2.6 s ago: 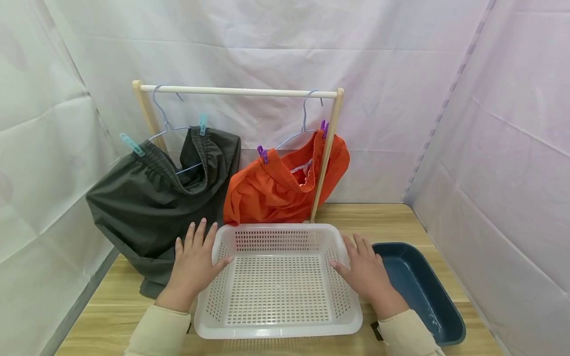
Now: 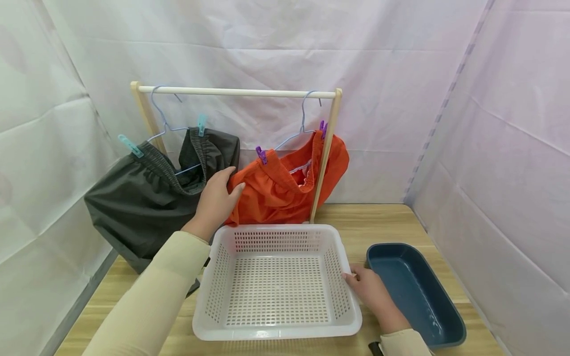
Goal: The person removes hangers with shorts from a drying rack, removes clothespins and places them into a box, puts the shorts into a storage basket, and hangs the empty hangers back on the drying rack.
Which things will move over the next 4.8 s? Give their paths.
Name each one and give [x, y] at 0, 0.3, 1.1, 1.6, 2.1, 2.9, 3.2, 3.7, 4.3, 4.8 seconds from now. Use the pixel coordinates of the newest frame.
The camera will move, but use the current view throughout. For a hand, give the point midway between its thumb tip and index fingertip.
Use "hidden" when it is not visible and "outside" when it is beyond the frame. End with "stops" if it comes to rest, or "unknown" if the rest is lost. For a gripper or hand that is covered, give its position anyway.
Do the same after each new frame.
orange shorts: [281, 190] [281, 190] [284, 189] [285, 188] [284, 188] [283, 184] [281, 183] [279, 182] [276, 179] [272, 180]
light blue wire hanger: [302, 133] [302, 133] [302, 132] [302, 132] [301, 132] [292, 123] [288, 121] [283, 119] [274, 117] [266, 119]
purple clothespin: [322, 129] [322, 129] [323, 128] [323, 128] [323, 128] [315, 120] [313, 118] [309, 115] [301, 111] [295, 114]
purple clothespin: [261, 155] [261, 155] [262, 156] [260, 154] [259, 153] [249, 147] [245, 146] [239, 144] [229, 145] [219, 150]
left hand: [238, 176] [241, 173] [253, 167] [252, 167] [251, 165] [242, 160] [238, 159] [231, 159] [223, 160] [214, 164]

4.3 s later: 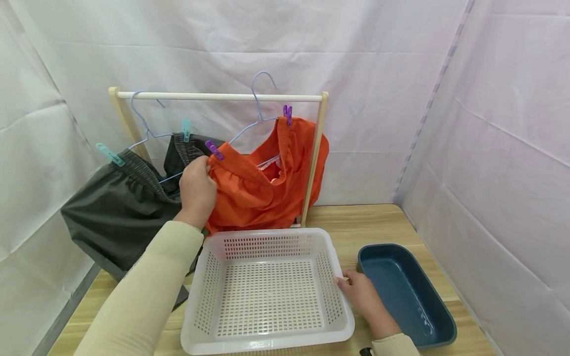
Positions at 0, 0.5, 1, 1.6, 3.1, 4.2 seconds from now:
orange shorts: [264, 184] [260, 185] [256, 187] [248, 192] [235, 202] [242, 206]
light blue wire hanger: [260, 121] [252, 123] [245, 129] [233, 134] [219, 157] [225, 166]
purple clothespin: [288, 115] [281, 117] [276, 121] [267, 126] [262, 148] [278, 158]
purple clothespin: [215, 150] [205, 155] [196, 160] [181, 168] [155, 193] [149, 201]
left hand: [209, 166] [199, 170] [191, 175] [175, 182] [145, 205] [140, 210]

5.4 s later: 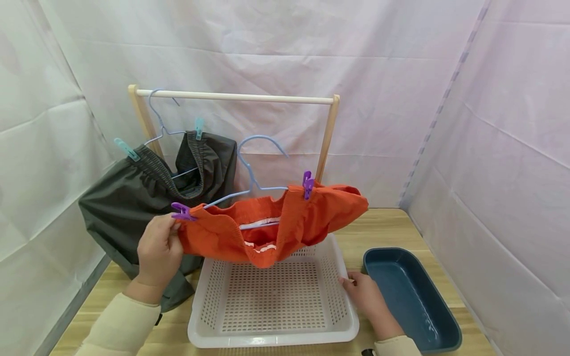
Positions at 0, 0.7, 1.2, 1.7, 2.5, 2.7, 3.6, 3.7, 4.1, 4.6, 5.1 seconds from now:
orange shorts: [270, 225] [279, 243] [280, 251] [281, 258] [280, 259] stops
light blue wire hanger: [253, 187] [270, 214] [278, 228] [283, 239] [277, 238] [277, 238] [279, 241] [279, 241] [277, 244] stops
purple clothespin: [307, 184] [320, 213] [324, 229] [326, 241] [317, 239] [316, 239] [315, 242] [315, 242] [314, 245] stops
purple clothespin: [183, 213] [200, 234] [208, 246] [215, 256] [216, 258] [217, 258] [221, 259] [221, 259] [220, 262] [221, 265] [220, 266]
left hand: [174, 220] [190, 244] [199, 257] [205, 264] [206, 269] [207, 270] [211, 273] [210, 273] [209, 275] [209, 278] [207, 279]
right hand: [343, 280] [345, 281] [345, 281] [345, 280] [361, 285] [365, 286] [370, 277] [369, 274] [362, 267] [344, 260] [326, 249]

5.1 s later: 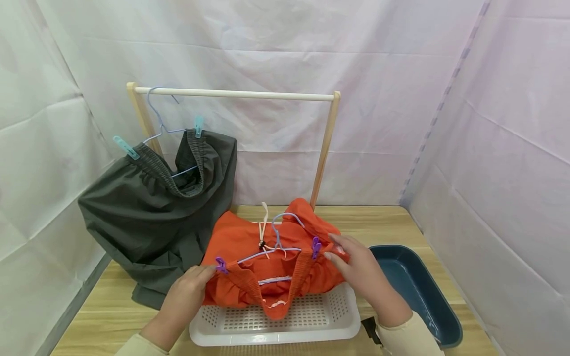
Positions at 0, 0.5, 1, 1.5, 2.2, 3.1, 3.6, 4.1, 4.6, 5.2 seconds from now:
purple clothespin: [316, 246] [315, 246] [316, 246] [316, 249] [317, 252] [333, 245] [349, 248] [361, 245] [373, 247] [384, 250]
right hand: [327, 247] [317, 246] [314, 246] [314, 250] [319, 249] [336, 243] [354, 245] [365, 245] [377, 246] [385, 251]

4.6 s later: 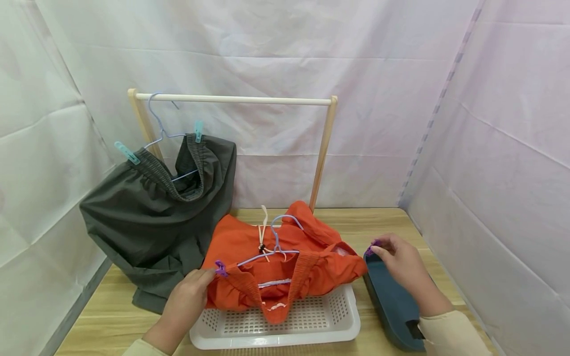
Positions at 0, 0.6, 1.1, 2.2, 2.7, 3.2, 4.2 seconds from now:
purple clothespin: [371, 248] [383, 252] [389, 253] [392, 260] [394, 265] [394, 268] hidden
right hand: [376, 247] [384, 252] [388, 257] [392, 264] [393, 268] [396, 274] [395, 280]

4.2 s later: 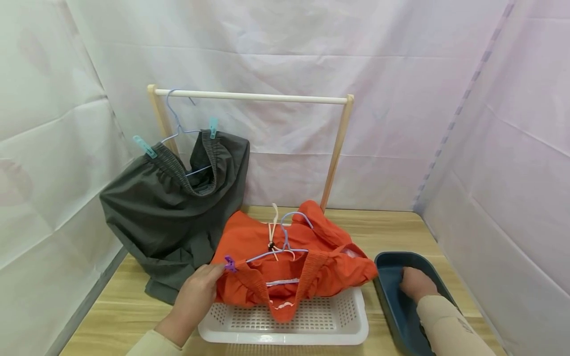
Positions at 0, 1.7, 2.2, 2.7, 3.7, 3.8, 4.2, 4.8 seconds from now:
right hand: [406, 286] [402, 285] [403, 284] [406, 277] [407, 265] [406, 264] [399, 259] [385, 258]

